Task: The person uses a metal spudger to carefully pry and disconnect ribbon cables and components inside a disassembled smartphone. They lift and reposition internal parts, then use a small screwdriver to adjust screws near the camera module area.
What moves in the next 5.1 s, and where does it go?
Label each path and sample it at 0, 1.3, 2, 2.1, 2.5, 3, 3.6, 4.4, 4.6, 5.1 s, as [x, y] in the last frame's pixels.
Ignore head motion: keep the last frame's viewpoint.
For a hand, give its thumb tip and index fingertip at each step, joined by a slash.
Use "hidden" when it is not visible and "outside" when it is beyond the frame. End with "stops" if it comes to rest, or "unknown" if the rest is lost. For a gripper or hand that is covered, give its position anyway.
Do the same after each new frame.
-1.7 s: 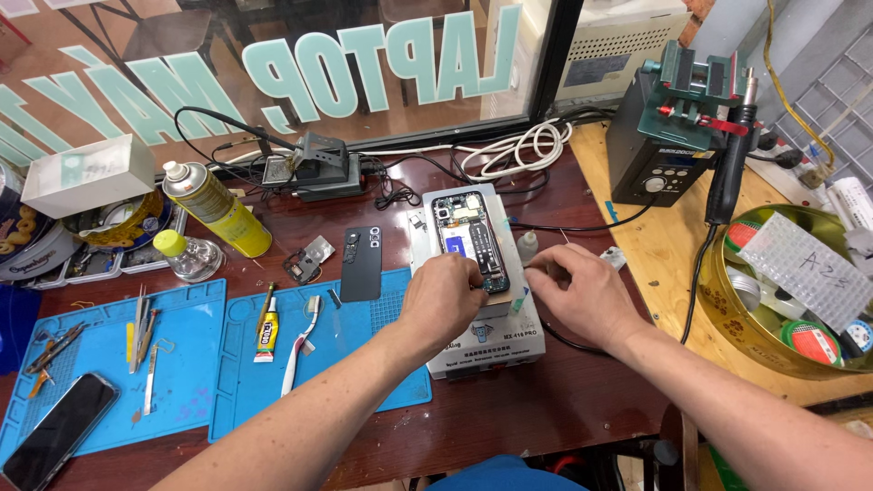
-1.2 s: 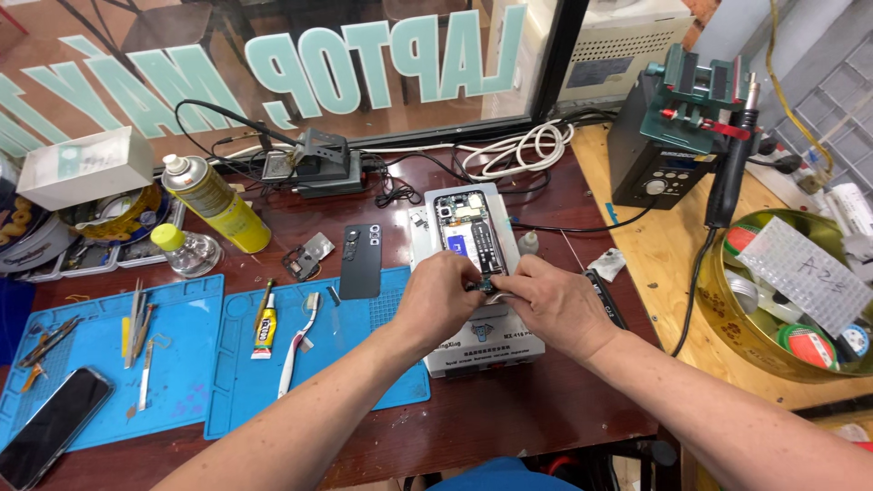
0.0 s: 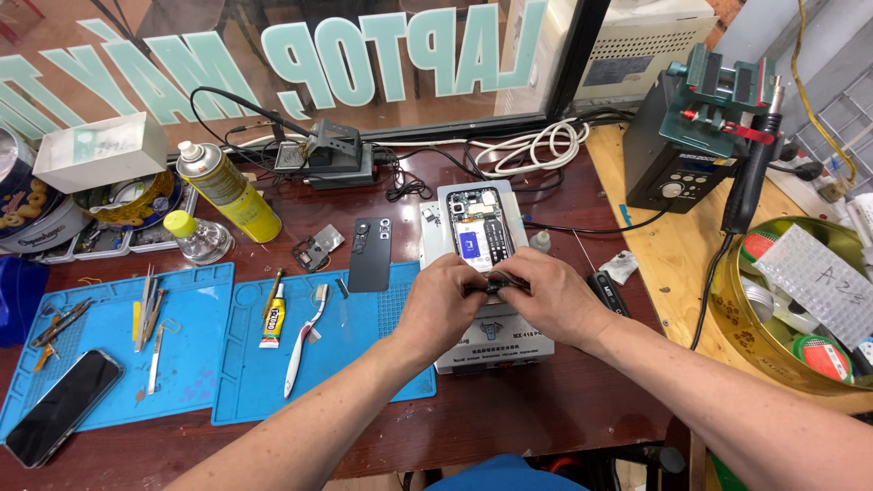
flat silver metal pry tool: hidden [515, 282] [513, 289] [509, 291] [512, 293] [543, 279] [524, 286] [532, 281] [534, 280] [539, 277]
left hand: [483, 294]/[485, 285] [485, 294]/[482, 285] [484, 296]/[489, 280] [487, 297]/[491, 279] [488, 296]/[491, 282] [493, 301]/[504, 276] [492, 300]/[504, 277] [485, 277]/[488, 250] [481, 266]/[492, 255] [502, 273]/[494, 256]
right hand: [504, 292]/[496, 277] [512, 295]/[512, 273] [515, 297]/[510, 276] [517, 298]/[510, 277] [513, 299]/[513, 281] [531, 282]/[524, 260] [524, 288]/[513, 273] [516, 290]/[518, 287] [519, 289]/[521, 291] [525, 288]/[522, 266]

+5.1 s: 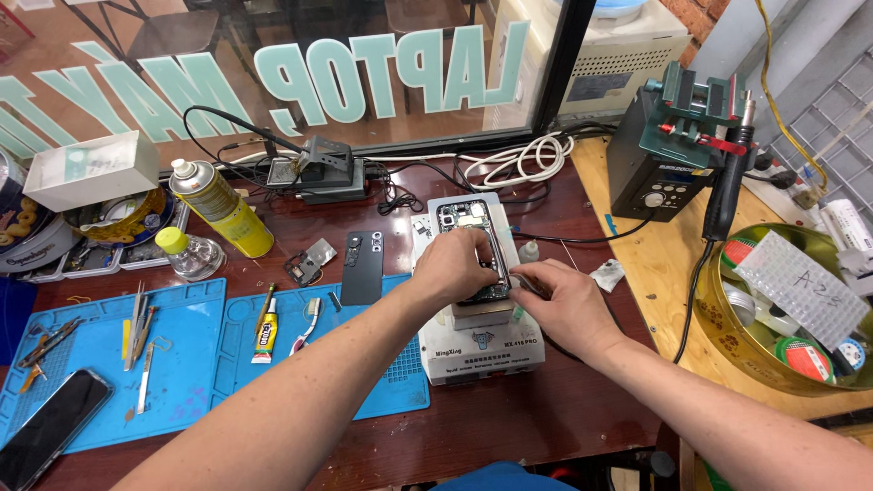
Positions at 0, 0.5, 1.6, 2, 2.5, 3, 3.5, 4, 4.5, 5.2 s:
flat silver metal pry tool: [527, 281] [504, 290] [521, 287] [527, 286] [565, 342] stops
small brass screwdriver: hidden hidden hidden hidden [559, 294] [559, 294] [552, 285] [548, 290] [529, 278] [523, 282]
right hand: [515, 295]/[512, 274] [505, 299]/[503, 285] [509, 304]/[503, 285] [514, 297]/[509, 276] [543, 312]/[549, 318] [523, 263]/[517, 267] [547, 325]/[545, 315] [556, 303]/[555, 300] [535, 289]/[523, 280] [536, 286]/[520, 281]

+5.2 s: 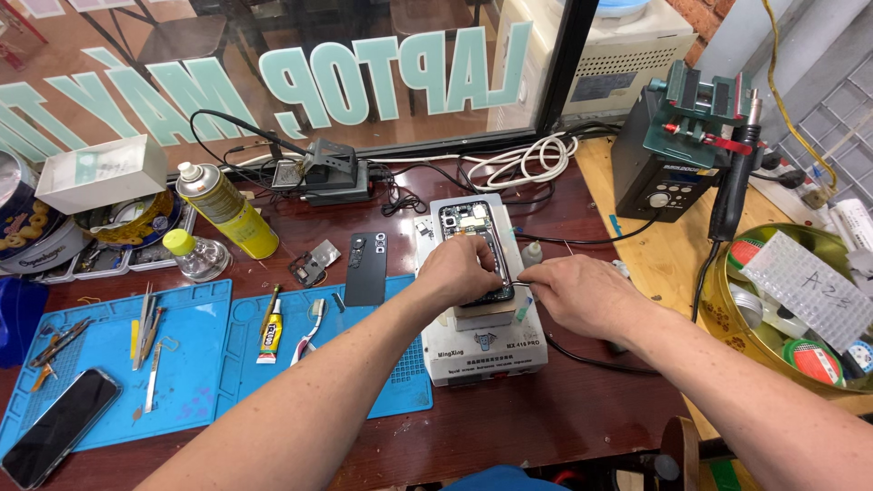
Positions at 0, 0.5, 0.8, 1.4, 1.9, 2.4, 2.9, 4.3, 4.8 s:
small brass screwdriver: [524, 282] [522, 283] [524, 281] [523, 282] [554, 287] [541, 288] stops
right hand: [539, 287]/[522, 282] [537, 292]/[523, 280] [536, 284]/[522, 277] [538, 287]/[525, 279] [561, 318]/[557, 310] [521, 279]/[519, 283] [515, 288]/[514, 290] [493, 229]/[506, 232] [499, 238]/[508, 238]

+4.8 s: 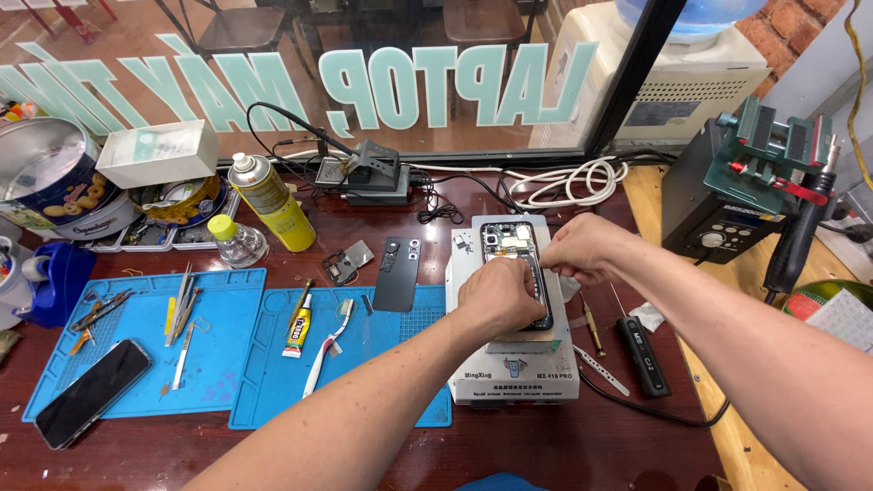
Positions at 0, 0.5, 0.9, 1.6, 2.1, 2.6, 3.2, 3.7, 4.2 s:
right hand: [538, 264]/[548, 264] [535, 249]/[544, 255] [536, 248]/[545, 253] [533, 248]/[544, 253] [537, 272]/[549, 274] [543, 307]/[555, 309] [550, 318]/[556, 323] stops

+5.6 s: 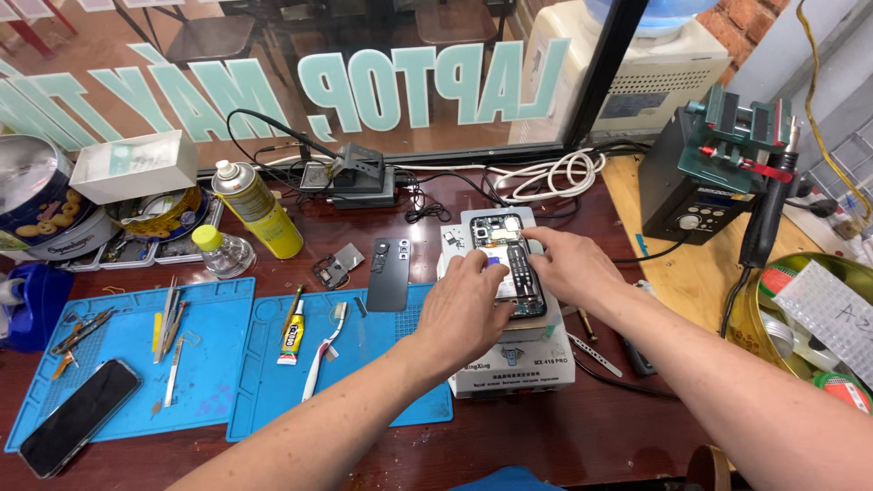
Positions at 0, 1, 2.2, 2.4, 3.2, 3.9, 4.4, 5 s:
flat silver metal pry tool: [595, 356] [595, 356] [568, 244] [528, 243] [510, 236] [502, 246] [513, 245] [504, 232]
left hand: [507, 311]/[500, 281] [491, 326]/[479, 296] [466, 245]/[459, 241] [473, 248]/[464, 233] [484, 259]/[484, 247] [484, 260]/[486, 249] [484, 260]/[469, 252] [485, 262]/[480, 251]
right hand: [531, 258]/[524, 233] [526, 296]/[539, 261] [579, 261]/[571, 251] [525, 253]/[526, 243] [500, 255]/[501, 236] [499, 256]/[496, 238] [503, 253]/[501, 235] [494, 246]/[497, 239]

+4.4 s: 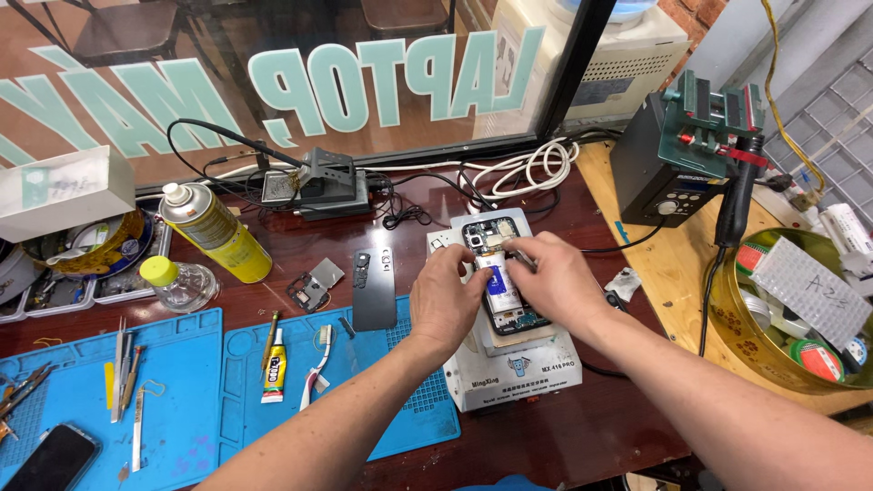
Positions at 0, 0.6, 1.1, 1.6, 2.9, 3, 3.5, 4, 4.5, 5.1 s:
flat silver metal pry tool: [520, 255] [505, 239] [502, 231] [525, 233] [591, 349] stops
left hand: [489, 272]/[470, 263] [490, 273]/[482, 261] [490, 272]/[485, 260] [488, 272]/[484, 255] [506, 291]/[488, 264] [514, 301]/[487, 265] [519, 311]/[486, 260] [529, 324]/[486, 258] [534, 327]/[491, 265] [501, 296]/[465, 255]
right hand: [509, 263]/[503, 243] [496, 255]/[496, 246] [493, 248]/[490, 234] [513, 242]/[515, 236] [547, 312]/[543, 261] [545, 316]/[541, 258] [542, 313]/[541, 260] [542, 323]/[541, 260] [543, 320]/[526, 253] [525, 281]/[518, 246]

